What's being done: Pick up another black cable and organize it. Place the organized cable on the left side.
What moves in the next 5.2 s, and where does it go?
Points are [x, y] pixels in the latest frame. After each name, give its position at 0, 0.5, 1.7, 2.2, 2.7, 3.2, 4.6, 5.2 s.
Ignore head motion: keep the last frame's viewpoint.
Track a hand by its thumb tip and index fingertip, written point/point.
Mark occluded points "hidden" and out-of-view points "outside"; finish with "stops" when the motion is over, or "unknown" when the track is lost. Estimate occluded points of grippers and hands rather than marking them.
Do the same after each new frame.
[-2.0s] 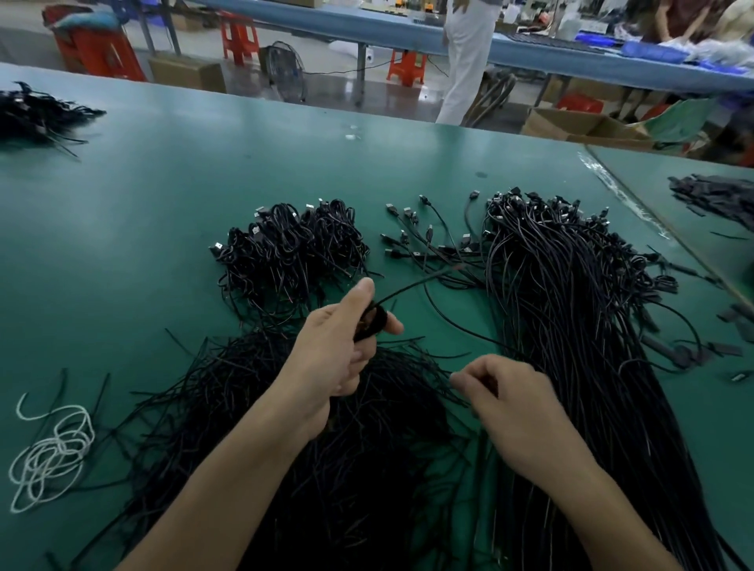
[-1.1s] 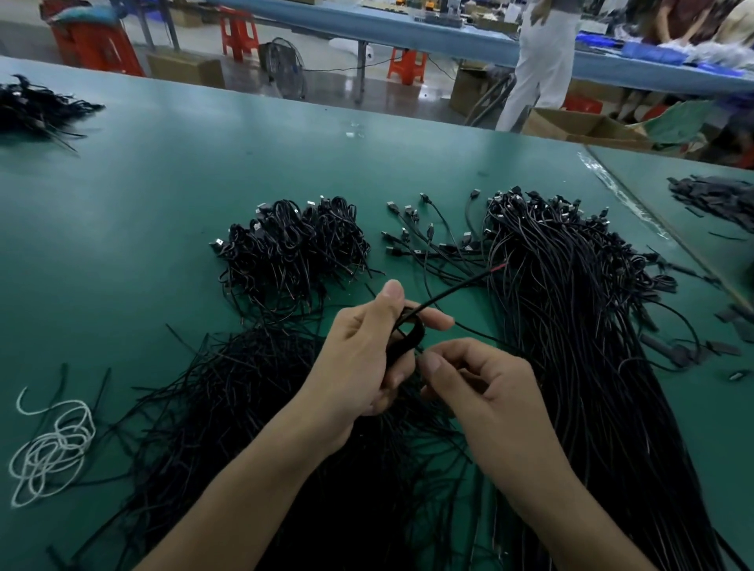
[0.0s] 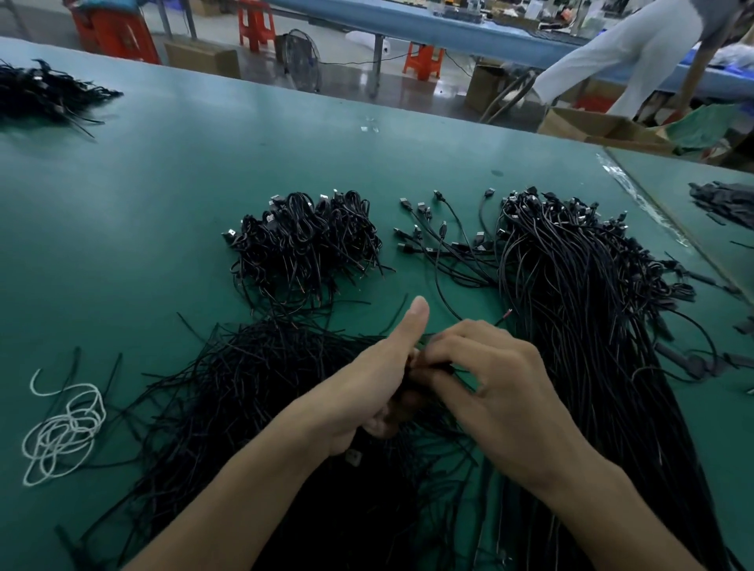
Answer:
black USB cable: [415, 374] [427, 402] [427, 336] [441, 338] [499, 366] [454, 355] hidden hidden
black USB cable: [448, 306] [448, 306] [448, 306] [448, 306] [448, 306] hidden [485, 298] [491, 289]
left hand: [438, 302]/[412, 387] [453, 436]/[441, 433] [405, 276]/[446, 309] [456, 342]/[439, 314] [487, 361]/[465, 348] [466, 374]/[457, 361] [344, 231]/[350, 187] [446, 308]/[412, 371]
right hand: [417, 367]/[413, 371] [423, 380]/[420, 383] [436, 353]/[424, 363] [449, 341]/[444, 353] [459, 357]/[447, 359] [457, 349]/[460, 357] [487, 305]/[462, 314] [595, 277]/[570, 277]

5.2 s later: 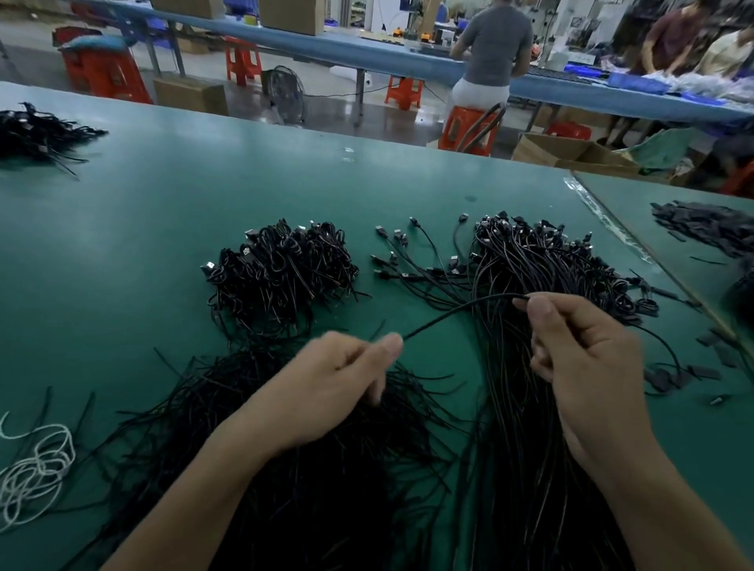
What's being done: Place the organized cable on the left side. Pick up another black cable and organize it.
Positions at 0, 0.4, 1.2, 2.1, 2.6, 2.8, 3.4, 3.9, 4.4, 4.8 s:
black USB cable: [442, 317] [343, 352] [343, 354] [348, 356] [380, 398] [373, 404] [369, 361] [326, 333] [352, 351] [370, 366]
black twist tie: hidden hidden hidden hidden hidden hidden hidden hidden [423, 379] [379, 359]
left hand: [402, 335]/[375, 397] [342, 281]/[392, 315] [338, 279]/[389, 310] [336, 287]/[392, 310] [407, 341]/[382, 425] [407, 343]/[370, 419] [366, 312]/[385, 387] [319, 292]/[336, 352] [359, 319]/[368, 373] [377, 318]/[418, 329]
right hand: [538, 301]/[515, 302] [376, 410]/[367, 413] [366, 390]/[351, 411] [363, 410]/[365, 434] [390, 389]/[405, 389] [390, 381]/[404, 382] [438, 333]/[421, 366] [396, 419]/[404, 425] [436, 360]/[439, 377] [391, 368]/[387, 382]

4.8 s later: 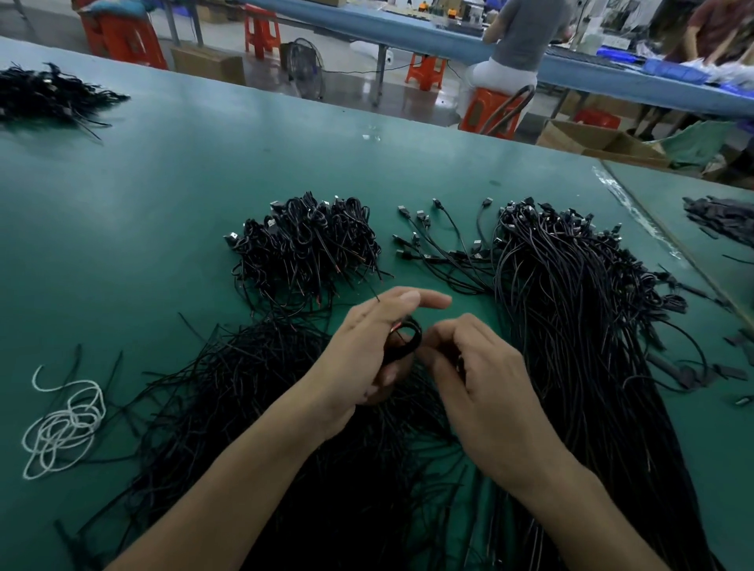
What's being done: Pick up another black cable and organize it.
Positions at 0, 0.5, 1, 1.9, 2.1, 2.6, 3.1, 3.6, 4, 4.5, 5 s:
black USB cable: [401, 341] [399, 351] [406, 369] [408, 381] [393, 379] [437, 307] [410, 321] [440, 329] [422, 330] [431, 335] [385, 257]
black twist tie: [409, 334] [388, 337] hidden hidden hidden hidden hidden hidden hidden hidden hidden
left hand: [409, 294]/[451, 307] [407, 299]/[391, 362] [450, 324]/[430, 374] [429, 386]/[416, 406] [419, 362]/[427, 365] [438, 321]/[436, 310] [388, 284]/[414, 286] [457, 362]/[440, 368] [414, 291]/[441, 340] [448, 359]/[442, 313] [400, 264]/[381, 219]
right hand: [421, 345]/[417, 358] [412, 366]/[404, 367] [419, 344]/[419, 356] [404, 359]/[411, 370] [421, 336]/[422, 348] [444, 306]/[441, 313] [418, 336]/[408, 357] [444, 315]/[440, 331] [429, 333]/[428, 344] [444, 349]/[437, 365] [483, 345]/[486, 329]

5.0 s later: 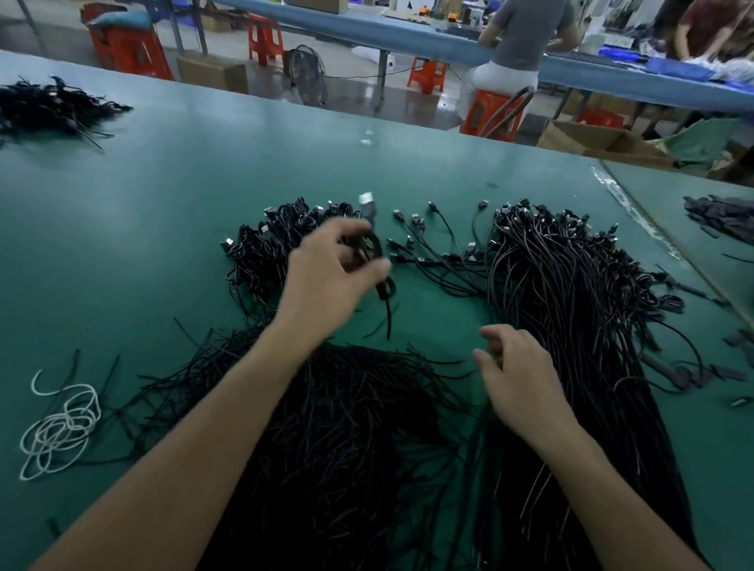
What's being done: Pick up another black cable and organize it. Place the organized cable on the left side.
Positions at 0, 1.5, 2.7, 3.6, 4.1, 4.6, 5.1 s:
black USB cable: hidden [410, 311] [411, 343] [410, 352] [351, 331] [389, 342] [389, 366]
left hand: [388, 265]/[370, 221] [394, 313]/[370, 332] [413, 329]/[429, 377] [419, 321]/[420, 372] [375, 256]/[377, 306] [396, 289]/[423, 325] [417, 315]/[418, 395]
right hand: [474, 345]/[477, 330] [424, 342]/[428, 281] [411, 339]/[422, 346] [403, 368]/[410, 370] [386, 335]/[385, 368] [386, 367]/[377, 370] [391, 360]/[411, 346]

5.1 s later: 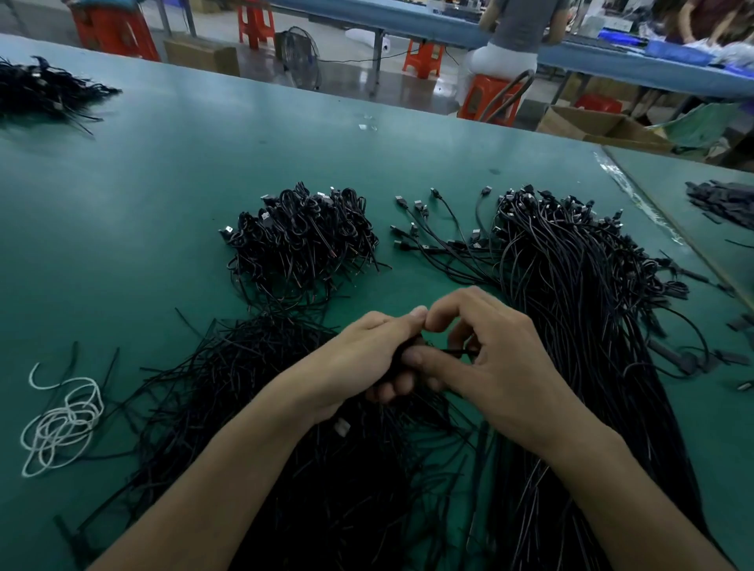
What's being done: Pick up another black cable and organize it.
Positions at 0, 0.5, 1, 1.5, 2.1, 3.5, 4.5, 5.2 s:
black USB cable: [404, 357] [410, 359] [412, 347] [401, 333] [371, 313] [395, 327] [406, 377] [399, 381]
black twist tie: hidden hidden hidden hidden hidden [382, 326] [423, 353] [425, 350]
left hand: [431, 304]/[434, 386] [441, 311]/[412, 385] [422, 315]/[423, 344] [406, 280]/[407, 357] [369, 262]/[380, 329] [391, 275]/[380, 341] [447, 382]/[464, 407] [437, 379]/[450, 369]
right hand: [407, 350]/[427, 336] [426, 348]/[416, 335] [422, 343]/[417, 340] [470, 283]/[458, 286] [420, 385]/[432, 392] [424, 348]/[414, 347] [425, 360]/[418, 345] [432, 344]/[436, 354]

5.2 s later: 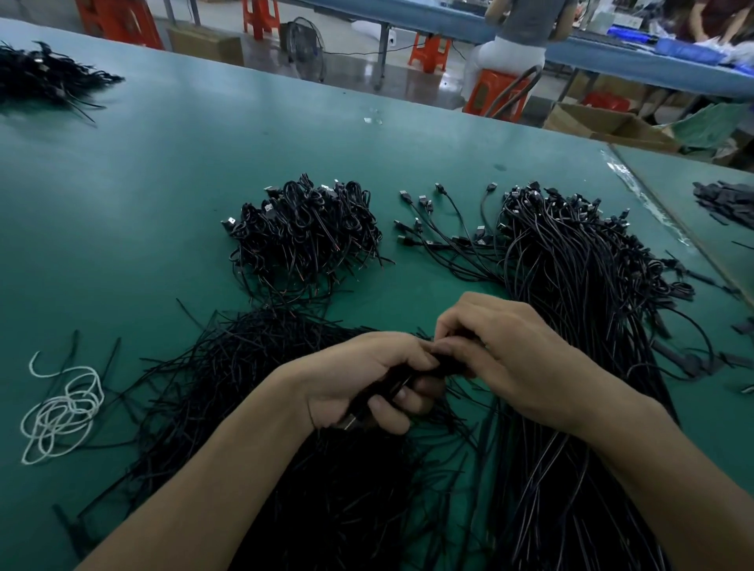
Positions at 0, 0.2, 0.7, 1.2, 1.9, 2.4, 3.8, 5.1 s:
black USB cable: [401, 377] [415, 363] [398, 356] [416, 316] [423, 306] [446, 301] [423, 329] [428, 280]
black twist tie: [428, 346] [440, 332] [417, 329] hidden hidden hidden hidden hidden
left hand: [439, 376]/[453, 366] [447, 340]/[465, 350] [425, 305]/[426, 337] [417, 288]/[430, 317] [418, 290]/[438, 301] [438, 314]/[455, 295] [398, 303]/[415, 295] [425, 309]/[431, 292]
right hand: [435, 340]/[439, 350] [448, 320]/[450, 329] [424, 326]/[430, 333] [425, 332]/[422, 313] [436, 305]/[431, 314] [450, 311]/[445, 327] [426, 347]/[423, 360] [456, 333]/[443, 345]

